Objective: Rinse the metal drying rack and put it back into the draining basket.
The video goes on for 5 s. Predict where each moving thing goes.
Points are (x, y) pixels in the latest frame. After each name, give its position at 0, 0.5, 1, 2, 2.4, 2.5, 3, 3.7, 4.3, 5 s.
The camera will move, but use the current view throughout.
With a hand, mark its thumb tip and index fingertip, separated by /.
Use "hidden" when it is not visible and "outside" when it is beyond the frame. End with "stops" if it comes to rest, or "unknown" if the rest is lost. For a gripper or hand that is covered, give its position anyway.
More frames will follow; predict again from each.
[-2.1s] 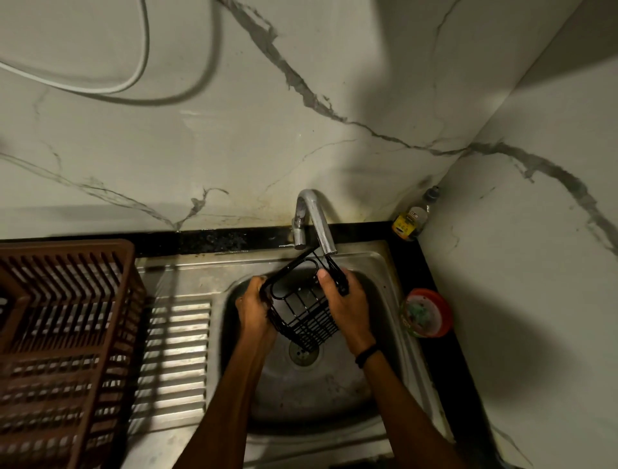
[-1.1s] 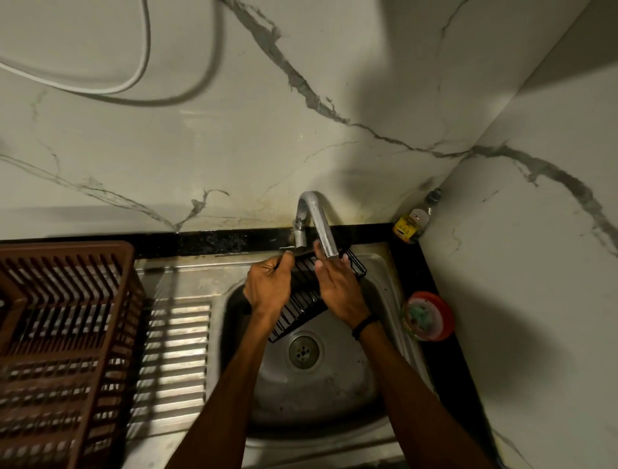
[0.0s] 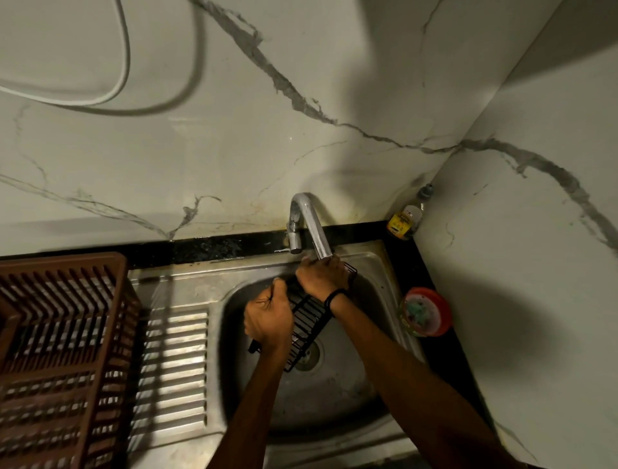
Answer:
black wire drying rack: (303, 309) (298, 312) (301, 320) (315, 292) (327, 303) (329, 302) (335, 311) (336, 308) (337, 319) (336, 319)
left hand: (273, 279)/(281, 286) (264, 281)/(269, 294) (280, 318)/(276, 343) (274, 328)/(267, 296) (286, 311)/(284, 292) (290, 311)/(290, 297) (283, 293)/(293, 295) (288, 297)/(293, 296) (298, 289)/(301, 293) (298, 288)/(302, 288)
right hand: (300, 265)/(318, 258) (310, 272)/(312, 268) (331, 294)/(333, 296) (360, 294)/(406, 273) (324, 287)/(324, 293) (319, 278)/(321, 281) (296, 316)/(290, 286) (301, 310)/(296, 284) (303, 319)/(294, 292) (303, 308)/(304, 281)

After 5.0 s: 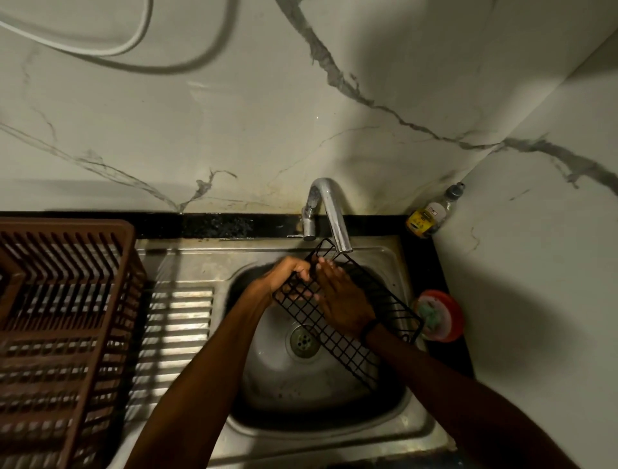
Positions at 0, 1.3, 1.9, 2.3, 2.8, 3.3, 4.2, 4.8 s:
black wire drying rack: (346, 313) (335, 322) (340, 321) (329, 319) (317, 313) (300, 305) (310, 332) (307, 331)
left hand: (310, 277)/(314, 278) (315, 270)/(314, 271) (314, 272)/(314, 269) (308, 272)/(302, 271) (281, 274)/(280, 279) (255, 289)/(255, 293) (303, 296)/(303, 298) (303, 283)/(303, 288)
right hand: (312, 297)/(315, 269) (332, 299)/(319, 275) (324, 293)/(312, 269) (336, 302)/(318, 281) (342, 293)/(327, 278) (333, 267)/(330, 278) (316, 261)/(323, 269) (343, 299)/(319, 287)

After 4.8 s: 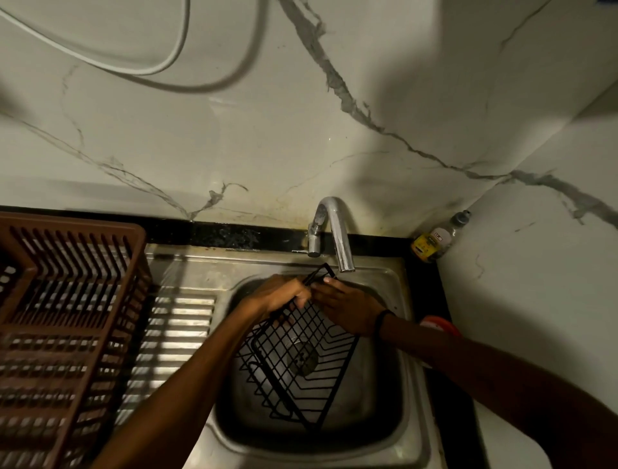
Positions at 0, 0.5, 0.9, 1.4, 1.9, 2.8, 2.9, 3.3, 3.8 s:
black wire drying rack: (304, 348) (303, 346) (296, 339) (306, 319) (304, 313) (308, 313) (308, 315) (306, 317) (292, 300)
left hand: (304, 299)/(304, 305) (304, 295)/(305, 301) (308, 298)/(314, 270) (315, 290)/(306, 243) (313, 284)/(291, 242) (309, 294)/(283, 246) (311, 296)/(283, 247) (301, 302)/(272, 260) (260, 304)/(229, 283)
right hand: (343, 318)/(320, 305) (349, 296)/(324, 280) (352, 340)/(324, 311) (318, 306)/(326, 277) (305, 331)/(313, 298) (308, 324)/(319, 288) (304, 339)/(310, 303) (325, 364)/(307, 338) (361, 339)/(359, 335)

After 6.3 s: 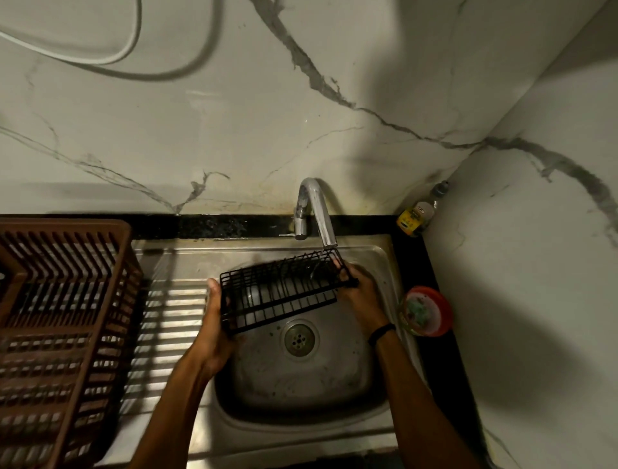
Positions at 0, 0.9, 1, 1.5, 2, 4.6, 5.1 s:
black wire drying rack: (285, 290) (290, 296) (292, 294) (303, 291) (309, 293) (303, 351) (297, 346)
left hand: (213, 282)/(251, 289) (232, 277)/(249, 273) (236, 273)/(239, 267) (246, 275)/(251, 273) (276, 260)/(256, 274) (245, 331)/(258, 334) (241, 325)/(253, 327)
right hand: (336, 277)/(330, 262) (335, 260)/(332, 267) (336, 272)/(337, 265) (345, 262)/(340, 268) (329, 271)/(334, 260) (296, 239)/(295, 233) (340, 270)/(338, 282)

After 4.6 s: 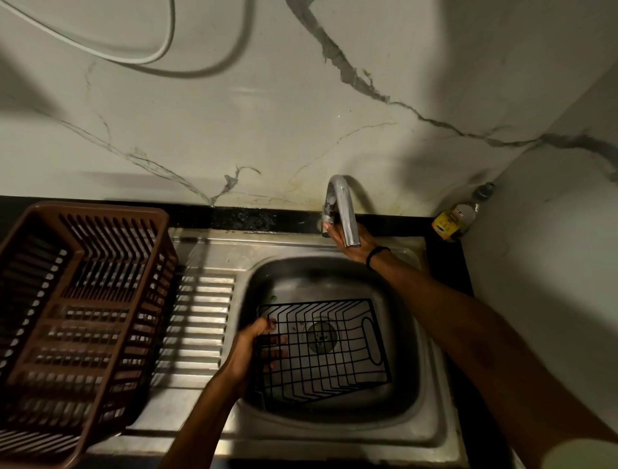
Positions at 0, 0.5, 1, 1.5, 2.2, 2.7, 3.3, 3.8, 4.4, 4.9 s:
black wire drying rack: (321, 349) (315, 343) (315, 348) (326, 371) (314, 343) (299, 355) (275, 346) (174, 341) outside (32, 332)
left hand: (265, 323)/(278, 327) (261, 317)/(273, 320) (305, 361)/(288, 311) (283, 441)/(324, 378) (248, 318)/(268, 341) (268, 337)/(259, 326) (227, 321)/(207, 304) (84, 331)/(116, 336) outside (10, 378)/(15, 374)
right hand: (322, 236)/(322, 231) (365, 271)/(363, 283) (377, 292)/(364, 307) (354, 310)/(353, 321) (358, 315)/(372, 305) (341, 339)/(352, 328) (315, 322)/(325, 317) (221, 294)/(229, 289) (5, 253)/(62, 249) (24, 272)/(65, 251)

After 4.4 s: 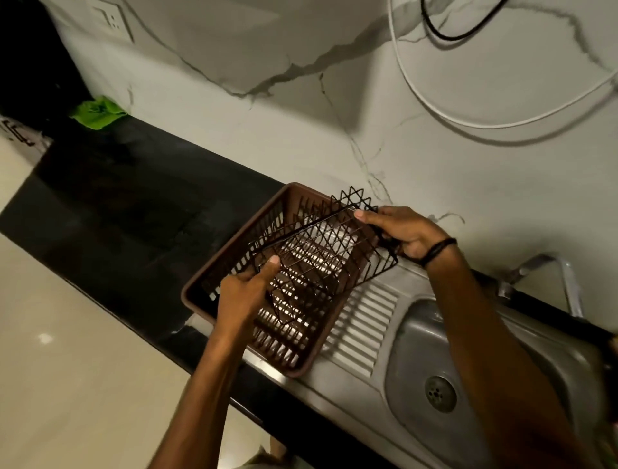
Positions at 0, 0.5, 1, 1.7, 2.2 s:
black wire drying rack: (319, 256) (290, 268) (286, 273) (287, 276) (287, 277)
left hand: (277, 259)/(282, 272) (276, 292)/(275, 291) (274, 297)/(275, 301) (273, 300)/(275, 305) (275, 302)/(269, 308)
right hand: (356, 212)/(361, 222) (305, 226)/(317, 222) (298, 232)/(311, 227) (298, 237)/(310, 231) (298, 237)/(315, 230)

